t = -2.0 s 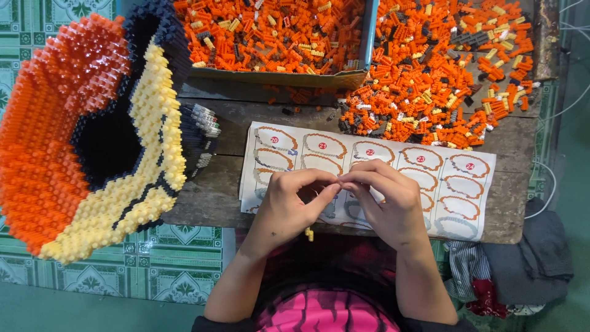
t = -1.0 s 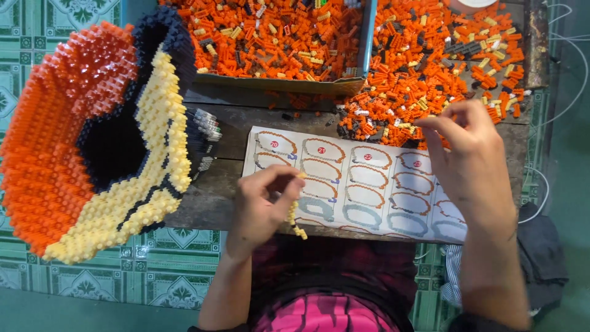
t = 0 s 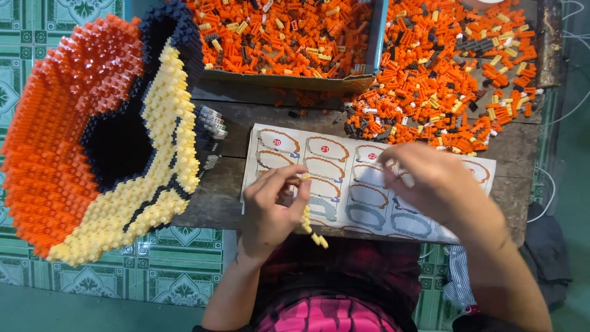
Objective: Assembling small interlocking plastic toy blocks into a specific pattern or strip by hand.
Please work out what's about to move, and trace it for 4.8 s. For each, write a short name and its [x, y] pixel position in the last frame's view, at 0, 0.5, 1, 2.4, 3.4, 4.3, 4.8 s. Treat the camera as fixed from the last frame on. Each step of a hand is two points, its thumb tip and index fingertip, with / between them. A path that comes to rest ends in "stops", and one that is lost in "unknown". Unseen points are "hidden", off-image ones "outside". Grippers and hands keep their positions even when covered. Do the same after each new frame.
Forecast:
yellow toy block strip: [305, 211] [312, 211] [312, 211] [311, 211] [310, 204] [303, 198] [302, 199]
left hand: [305, 183]/[304, 168] [321, 179]/[315, 175] [315, 184]/[313, 185] [312, 186]/[312, 181] [315, 185]/[314, 181] [311, 189]/[316, 175] [316, 187]/[317, 182]
right hand: [390, 170]/[385, 160] [362, 182]/[356, 177] [352, 179]/[350, 177] [325, 173]/[320, 169] [355, 169]/[348, 165] [436, 133]/[432, 121] [359, 178]/[355, 175]

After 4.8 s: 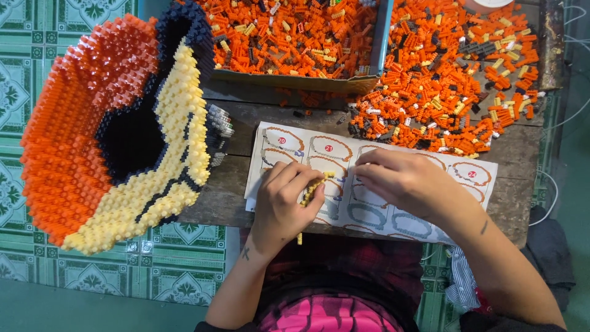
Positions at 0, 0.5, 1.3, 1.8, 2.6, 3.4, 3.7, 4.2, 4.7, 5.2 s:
right hand: [364, 176]/[360, 173] [358, 177]/[357, 178] [347, 179]/[350, 179] [337, 173]/[337, 172] [337, 175]/[338, 173] [336, 177]/[336, 172] [337, 177]/[336, 172] [338, 178]/[337, 174] [351, 165]/[347, 162] [341, 210]/[342, 199]

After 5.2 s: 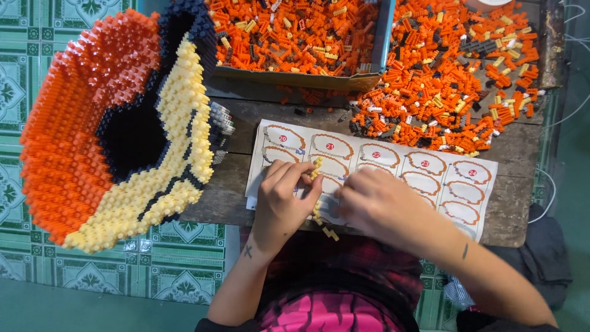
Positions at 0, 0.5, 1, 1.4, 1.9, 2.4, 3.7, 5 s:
small orange toy block: hidden hidden hidden hidden hidden [345, 111] [344, 159] [338, 160]
left hand: [321, 176]/[316, 169] [321, 174]/[316, 168] [318, 176]/[316, 160] [317, 177]/[318, 157] [323, 180]/[319, 161] [324, 180]/[321, 160] [331, 176]/[335, 162] [330, 176]/[335, 161]
right hand: [342, 207]/[343, 197] [329, 238]/[332, 211] [338, 237]/[333, 214] [343, 226]/[341, 210] [346, 119]/[350, 109] [341, 122]/[345, 108] [356, 168]/[350, 162] [346, 167]/[344, 163]

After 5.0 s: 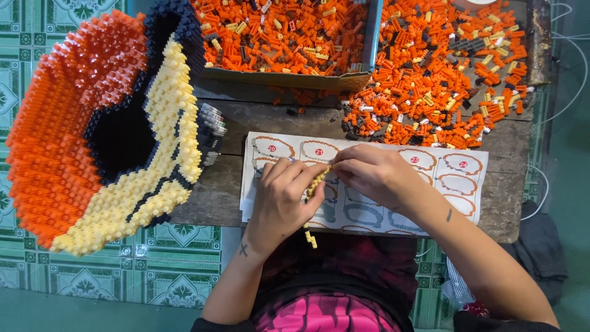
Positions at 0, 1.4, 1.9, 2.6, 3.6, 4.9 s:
yellow toy block strip: [310, 193] [308, 190] [308, 191] [317, 203] [321, 204] [304, 197]
small orange toy block: hidden hidden hidden [373, 125] hidden [333, 169]
right hand: [339, 172]/[336, 168] [337, 173]/[338, 166] [338, 168]/[337, 169] [379, 123]/[373, 116] [348, 172]/[342, 166] [340, 174]/[338, 172]

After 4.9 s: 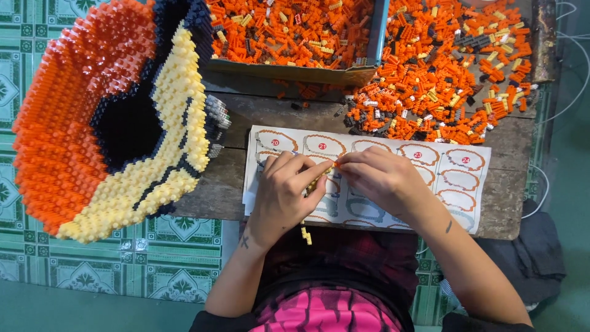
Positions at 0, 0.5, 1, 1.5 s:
yellow toy block strip: [308, 192] [309, 190] [325, 202] [323, 203]
right hand: [343, 169]/[342, 167] [343, 168]/[341, 169] [343, 155]/[339, 151] [315, 98]/[325, 98]

